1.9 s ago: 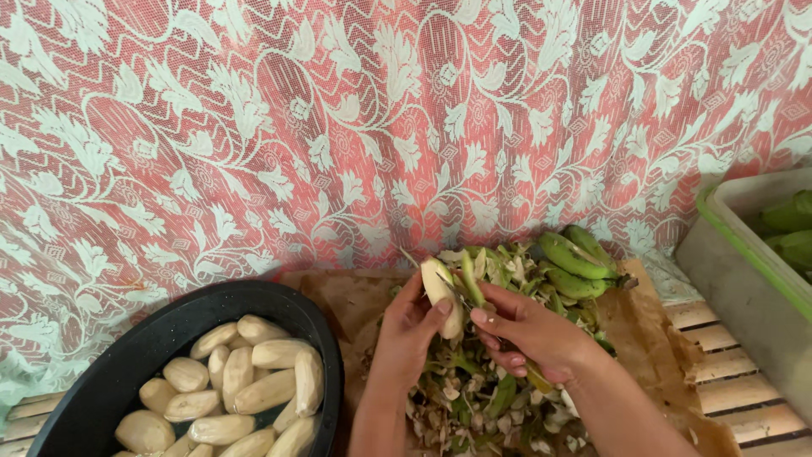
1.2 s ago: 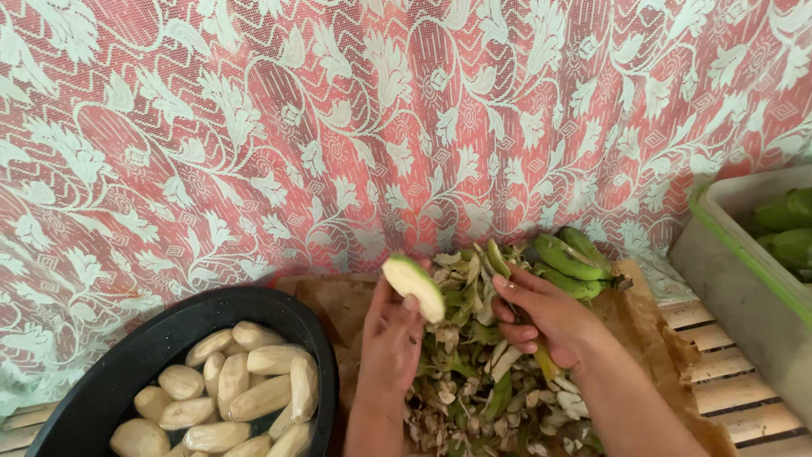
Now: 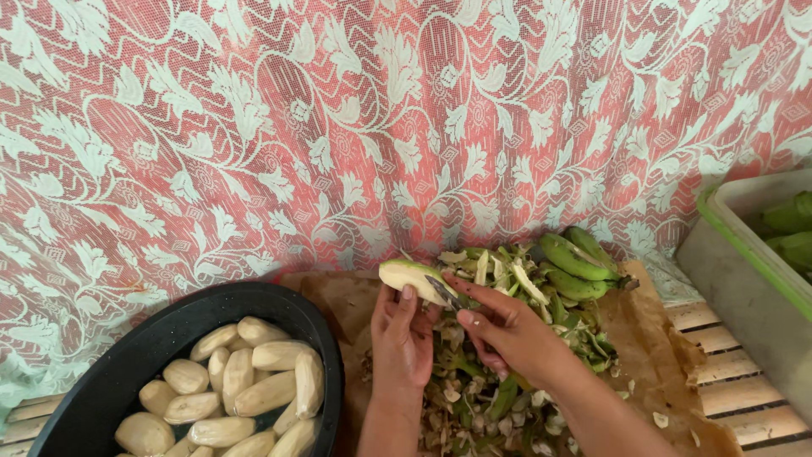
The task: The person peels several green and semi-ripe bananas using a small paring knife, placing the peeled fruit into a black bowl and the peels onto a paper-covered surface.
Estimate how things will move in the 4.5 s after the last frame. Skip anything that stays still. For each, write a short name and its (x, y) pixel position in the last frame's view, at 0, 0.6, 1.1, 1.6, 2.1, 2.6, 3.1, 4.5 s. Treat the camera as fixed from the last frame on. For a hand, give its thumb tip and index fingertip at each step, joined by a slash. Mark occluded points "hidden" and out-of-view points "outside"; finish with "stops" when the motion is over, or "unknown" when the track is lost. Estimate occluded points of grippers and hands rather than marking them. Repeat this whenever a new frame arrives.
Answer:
paring knife with yellow handle: (469, 315) (468, 320) (476, 325) (500, 335) (495, 320) (507, 331) (492, 333) (458, 316)
pale, mostly peeled banana: (416, 282) (419, 284) (425, 290) (436, 291) (442, 287) (448, 292) (443, 288) (411, 279)
left hand: (406, 289)/(407, 264) (416, 289)/(414, 266) (427, 293)/(419, 266) (440, 301)/(427, 261) (454, 307)/(431, 262) (457, 315)/(437, 267) (457, 312)/(435, 265) (398, 287)/(401, 263)
right hand: (460, 320)/(448, 277) (455, 326)/(444, 281) (465, 323)/(451, 286) (483, 307)/(460, 285) (482, 314)/(470, 269) (489, 303)/(472, 273) (473, 307)/(461, 273) (453, 331)/(450, 280)

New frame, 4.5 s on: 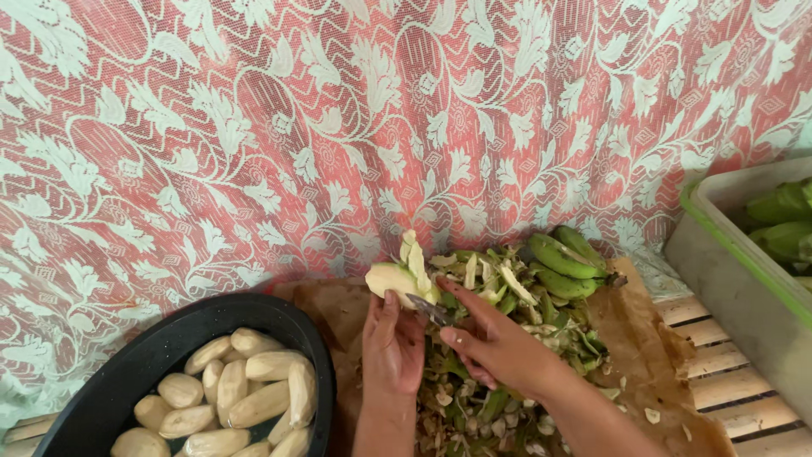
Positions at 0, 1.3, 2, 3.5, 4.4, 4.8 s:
paring knife with yellow handle: (447, 320) (453, 331) (461, 326) (530, 310) (505, 310) (458, 318)
pale, mostly peeled banana: (400, 286) (404, 291) (408, 290) (427, 295) (424, 295) (423, 308)
left hand: (387, 294)/(390, 270) (388, 292)/(398, 275) (405, 299)/(398, 269) (423, 304)/(412, 274) (422, 309)/(413, 274) (404, 306)/(414, 279)
right hand: (441, 336)/(438, 284) (450, 334)/(436, 287) (454, 326)/(443, 294) (506, 278)/(500, 249) (482, 287)/(473, 257) (454, 333)/(444, 277)

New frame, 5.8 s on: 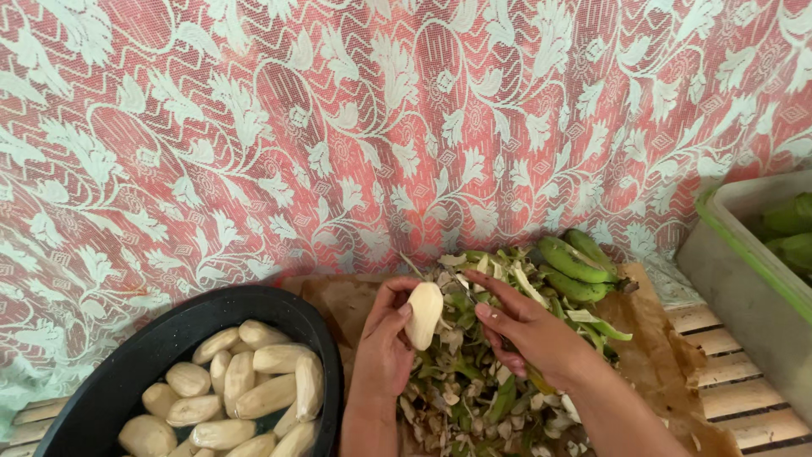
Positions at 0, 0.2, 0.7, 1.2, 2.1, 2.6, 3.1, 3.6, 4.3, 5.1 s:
paring knife with yellow handle: (505, 338) (485, 303) (454, 340) (483, 292) (465, 326) (475, 308) (462, 333) (482, 298) (488, 293) (485, 301)
pale, mostly peeled banana: (422, 315) (416, 297) (428, 300) (441, 309) (427, 300) (442, 311) (440, 309) (448, 319) (433, 306) (456, 319)
left hand: (407, 307)/(415, 283) (398, 297)/(403, 266) (410, 298)/(421, 270) (425, 308)/(438, 271) (406, 299)/(423, 273) (419, 303)/(442, 280) (419, 303)/(442, 281) (427, 304)/(447, 285) (405, 295)/(429, 279) (451, 309)/(455, 286)
right hand: (476, 310)/(464, 277) (471, 305)/(467, 278) (447, 363)/(441, 277) (476, 320)/(481, 253) (457, 348)/(449, 274) (471, 328)/(472, 252) (461, 350)/(462, 272) (473, 322)/(471, 274) (482, 311)/(500, 242) (478, 316)/(472, 268)

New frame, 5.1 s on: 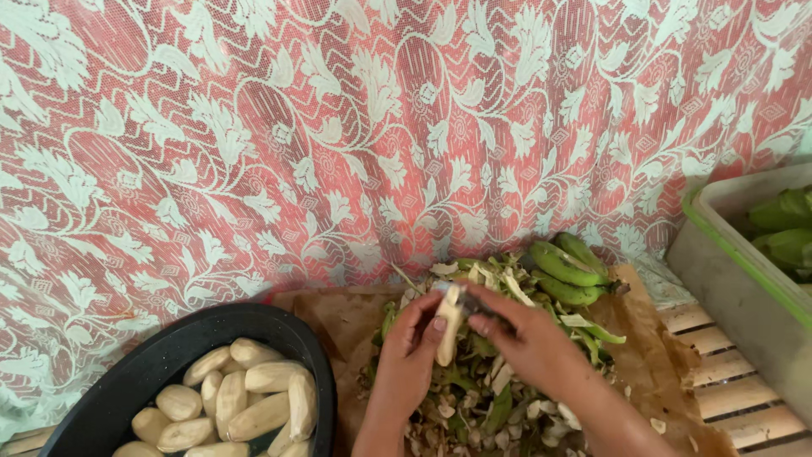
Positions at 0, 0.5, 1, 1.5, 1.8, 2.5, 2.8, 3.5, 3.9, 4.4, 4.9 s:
paring knife with yellow handle: (476, 306) (492, 338) (460, 320) (440, 331) (443, 329) (449, 336) (458, 331) (457, 317) (456, 318) (447, 337) (495, 305)
pale, mostly peeled banana: (448, 325) (441, 331) (398, 299) (406, 302) (403, 302) (404, 302) (407, 305) (413, 308) (412, 311) (410, 311) (289, 295)
left hand: (443, 316)/(446, 293) (429, 317)/(444, 304) (372, 302)/(381, 278) (385, 305)/(391, 286) (383, 305)/(392, 287) (387, 302)/(392, 276) (383, 302)/(394, 278) (388, 303)/(412, 280) (387, 304)/(411, 282) (395, 306)/(420, 286) (278, 306)/(269, 284)
right hand: (470, 321)/(462, 274) (481, 327)/(463, 298) (454, 339)/(444, 295) (429, 344)/(430, 285) (437, 338)/(434, 296) (446, 355)/(425, 316) (455, 344)/(437, 307) (449, 338)/(438, 286) (449, 338)/(440, 282) (440, 355)/(437, 280) (472, 320)/(494, 251)

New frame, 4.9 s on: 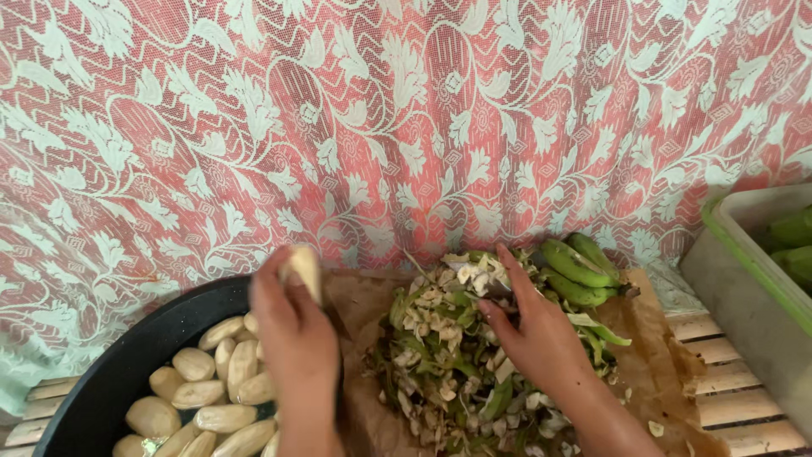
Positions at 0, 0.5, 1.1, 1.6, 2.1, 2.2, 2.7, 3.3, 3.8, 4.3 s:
paring knife with yellow handle: (501, 294) (498, 306) (556, 240) (601, 237) (707, 228) (727, 231) (712, 217) (482, 272) (450, 305) (440, 312)
pale, mostly peeled banana: (302, 272) (265, 349) stops
single green banana: (591, 251) (591, 251) (591, 249) (590, 248) (663, 213) (686, 210) (668, 208) (407, 297) (405, 303) (406, 310)
small bunch of green bananas: (576, 274) (576, 274) (576, 274) (587, 282) (610, 224) (598, 230) (574, 273) (553, 280) stops
left hand: (293, 278)/(286, 257) (433, 330)/(482, 282) (478, 280)/(478, 257) (542, 293)/(541, 263) (609, 279)/(596, 225) (604, 278)/(579, 224) (589, 306)/(574, 241) (403, 303)/(394, 273) (419, 320)/(398, 280) (419, 327)/(402, 284)
right hand: (477, 307)/(504, 242) (487, 321)/(507, 246) (550, 264)/(573, 242) (588, 270)/(593, 249) (662, 222)/(673, 201) (697, 206)/(704, 196) (662, 204)/(681, 204) (473, 286)/(473, 267) (434, 328)/(435, 272) (430, 332)/(424, 283)

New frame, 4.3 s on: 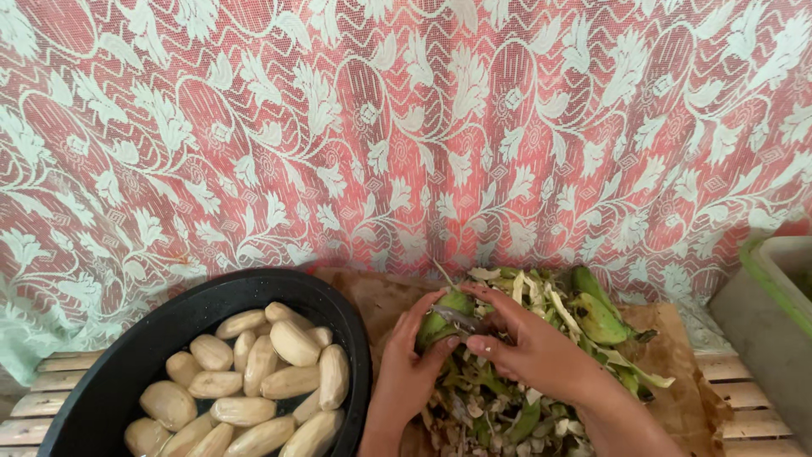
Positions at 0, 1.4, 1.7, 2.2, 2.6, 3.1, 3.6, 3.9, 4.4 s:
paring knife with yellow handle: (478, 326) (561, 344) (577, 314) (534, 333) (508, 316) (521, 323) (532, 320) (536, 327) (522, 336)
single green banana: (444, 320) (501, 335) (503, 307) (456, 270) (476, 276) (476, 278) (482, 277) (482, 274) (467, 293)
left hand: (455, 339)/(442, 293) (499, 348)/(501, 303) (502, 326)/(497, 279) (447, 272)/(435, 264) (470, 280)/(463, 271) (479, 283)/(468, 271) (478, 285)/(470, 272) (467, 281)/(476, 273) (458, 271)/(475, 277)
right hand: (470, 346)/(462, 294) (541, 333)/(528, 309) (574, 276)/(561, 283) (520, 302)/(514, 302) (499, 312)/(498, 286) (515, 299)/(510, 295) (531, 294)/(530, 299) (533, 292)/(530, 295) (508, 318)/(499, 306)

